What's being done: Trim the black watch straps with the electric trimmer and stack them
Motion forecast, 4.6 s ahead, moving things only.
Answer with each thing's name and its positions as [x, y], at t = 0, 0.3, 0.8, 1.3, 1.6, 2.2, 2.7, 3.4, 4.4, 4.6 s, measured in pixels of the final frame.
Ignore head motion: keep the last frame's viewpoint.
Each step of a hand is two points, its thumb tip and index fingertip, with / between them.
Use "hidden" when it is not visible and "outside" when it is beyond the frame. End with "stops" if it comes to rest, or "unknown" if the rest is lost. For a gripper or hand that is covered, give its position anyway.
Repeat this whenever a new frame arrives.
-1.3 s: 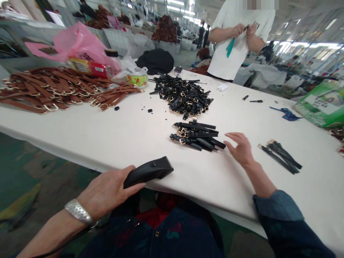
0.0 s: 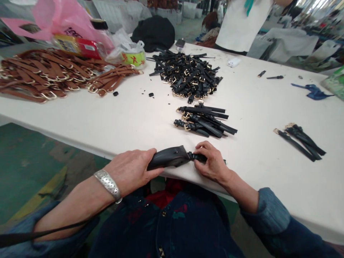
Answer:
black electric trimmer: [169, 158] [168, 157] [165, 158] [170, 155] [169, 153] [175, 150] [166, 154] [178, 153] [177, 153] [180, 152]
left hand: [163, 170]/[151, 164] [161, 169]/[151, 164] [159, 168]/[150, 163] [163, 164]/[154, 157] [162, 162]/[153, 157] [168, 158]/[158, 153] [157, 162]/[148, 156] [169, 162]/[159, 153] [170, 161]/[163, 153] [174, 160]/[168, 152]
right hand: [198, 161]/[193, 157] [199, 161]/[193, 155] [194, 157]/[194, 159] [194, 152]/[194, 154] [195, 150]/[195, 152] [198, 147]/[197, 150] [197, 147]/[197, 149] [200, 146]/[200, 146] [202, 159]/[199, 156] [203, 158]/[199, 157]

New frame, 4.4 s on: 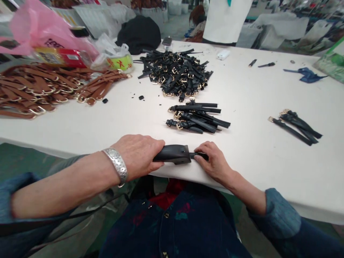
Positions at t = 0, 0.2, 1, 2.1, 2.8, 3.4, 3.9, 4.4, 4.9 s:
black electric trimmer: [171, 153] [174, 153] [168, 146] [171, 143] [170, 146] [157, 164] [175, 159] [178, 160] [164, 153]
black strap with gold buckle: [200, 156] [201, 155] [197, 155] [196, 154] [196, 155] [191, 164] [203, 163] [204, 163] [194, 164]
left hand: [163, 162]/[157, 155] [167, 161]/[161, 154] [160, 157]/[149, 150] [163, 151]/[155, 148] [163, 155]/[154, 152] [148, 175]/[141, 170] [168, 169]/[159, 164] [173, 170]/[163, 162] [158, 165]/[148, 160]
right hand: [198, 157]/[195, 154] [199, 155]/[194, 155] [201, 154]/[195, 153] [200, 154]/[195, 153] [196, 155]/[193, 152] [198, 167]/[194, 167] [199, 166]/[198, 164] [203, 168]/[201, 158] [203, 168]/[200, 157]

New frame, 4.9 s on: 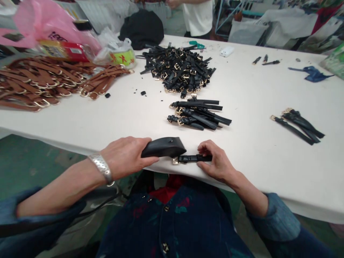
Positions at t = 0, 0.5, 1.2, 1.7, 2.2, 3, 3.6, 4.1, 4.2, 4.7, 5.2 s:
black electric trimmer: [164, 148] [167, 155] [165, 157] [161, 156] [142, 155] [138, 154] [143, 152] [157, 154] [158, 153] [167, 146] [159, 150]
black strap with gold buckle: [193, 158] [199, 157] [195, 160] [205, 147] [279, 120] stops
black strap with gold buckle: hidden hidden hidden hidden hidden [187, 141] [181, 151] [188, 153] stops
left hand: [158, 159]/[149, 154] [160, 165]/[151, 160] [159, 168]/[152, 164] [154, 167]/[148, 164] [136, 166]/[130, 165] [132, 167]/[126, 165] [137, 166]/[130, 164] [151, 165]/[143, 162] [150, 165]/[142, 162] [160, 157]/[151, 153] [155, 161]/[144, 158]
right hand: [203, 163]/[200, 153] [201, 161]/[198, 156] [190, 164]/[191, 162] [207, 150]/[205, 145] [217, 121]/[214, 116] [186, 144]/[182, 142] [177, 155]/[174, 149] [185, 156]/[184, 152] [187, 157]/[186, 153] [188, 156]/[188, 153] [190, 154]/[188, 153]

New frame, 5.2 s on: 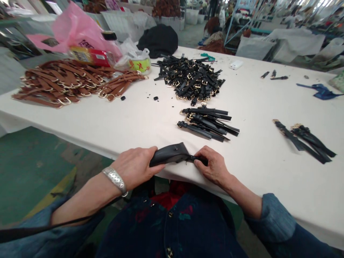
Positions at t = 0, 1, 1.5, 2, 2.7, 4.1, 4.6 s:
black electric trimmer: [169, 154] [164, 160] [164, 156] [172, 155] [176, 159] [185, 155] [177, 158]
black strap with gold buckle: [198, 159] [197, 163] [195, 163] [200, 161] [200, 161] [208, 160] [206, 161]
left hand: [165, 165]/[154, 160] [158, 171]/[149, 166] [159, 167]/[150, 163] [166, 165]/[157, 160] [169, 168]/[161, 162] [180, 163]/[171, 154] [172, 167]/[162, 159]
right hand: [198, 160]/[196, 159] [197, 166]/[196, 166] [193, 165]/[192, 161] [195, 161]/[195, 164] [198, 156]/[197, 160] [205, 167]/[199, 158] [203, 166]/[201, 160]

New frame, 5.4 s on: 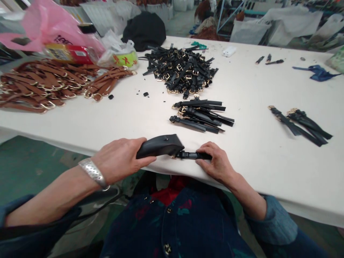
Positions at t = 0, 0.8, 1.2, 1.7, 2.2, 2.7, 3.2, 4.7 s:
black electric trimmer: [161, 146] [155, 152] [160, 153] [160, 152] [159, 152] [153, 155] [143, 154] [167, 150]
black strap with gold buckle: [193, 156] [191, 156] [194, 155] [189, 154] [188, 155] [215, 140] [273, 102] [273, 102]
black strap with gold buckle: [188, 124] [188, 124] [188, 124] [188, 124] [188, 124] [188, 124] hidden [199, 152]
left hand: [154, 157]/[145, 152] [149, 163]/[140, 158] [154, 165]/[144, 161] [153, 163]/[146, 159] [153, 163]/[147, 160] [147, 165]/[140, 165] [137, 164]/[130, 165] [162, 160]/[153, 156]
right hand: [199, 160]/[196, 155] [199, 160]/[197, 154] [199, 161]/[196, 154] [189, 159]/[188, 153] [186, 159]/[185, 155] [216, 142]/[214, 136] unknown

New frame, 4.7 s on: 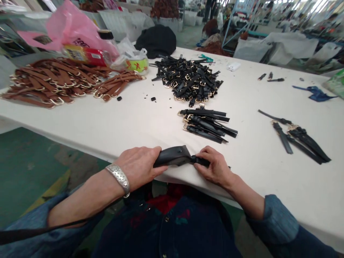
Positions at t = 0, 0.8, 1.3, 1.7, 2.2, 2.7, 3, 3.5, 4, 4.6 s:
black electric trimmer: [171, 156] [172, 160] [171, 155] [177, 158] [169, 157] [181, 150] [170, 156] [181, 166] [168, 156] [182, 152]
left hand: [167, 167]/[157, 161] [167, 169]/[156, 164] [166, 165]/[156, 160] [172, 167]/[161, 162] [164, 167]/[153, 162] [176, 160]/[165, 154] [165, 165]/[155, 160] [174, 176]/[163, 170] [163, 168]/[153, 162] [177, 164]/[166, 154]
right hand: [198, 165]/[195, 160] [204, 168]/[198, 162] stops

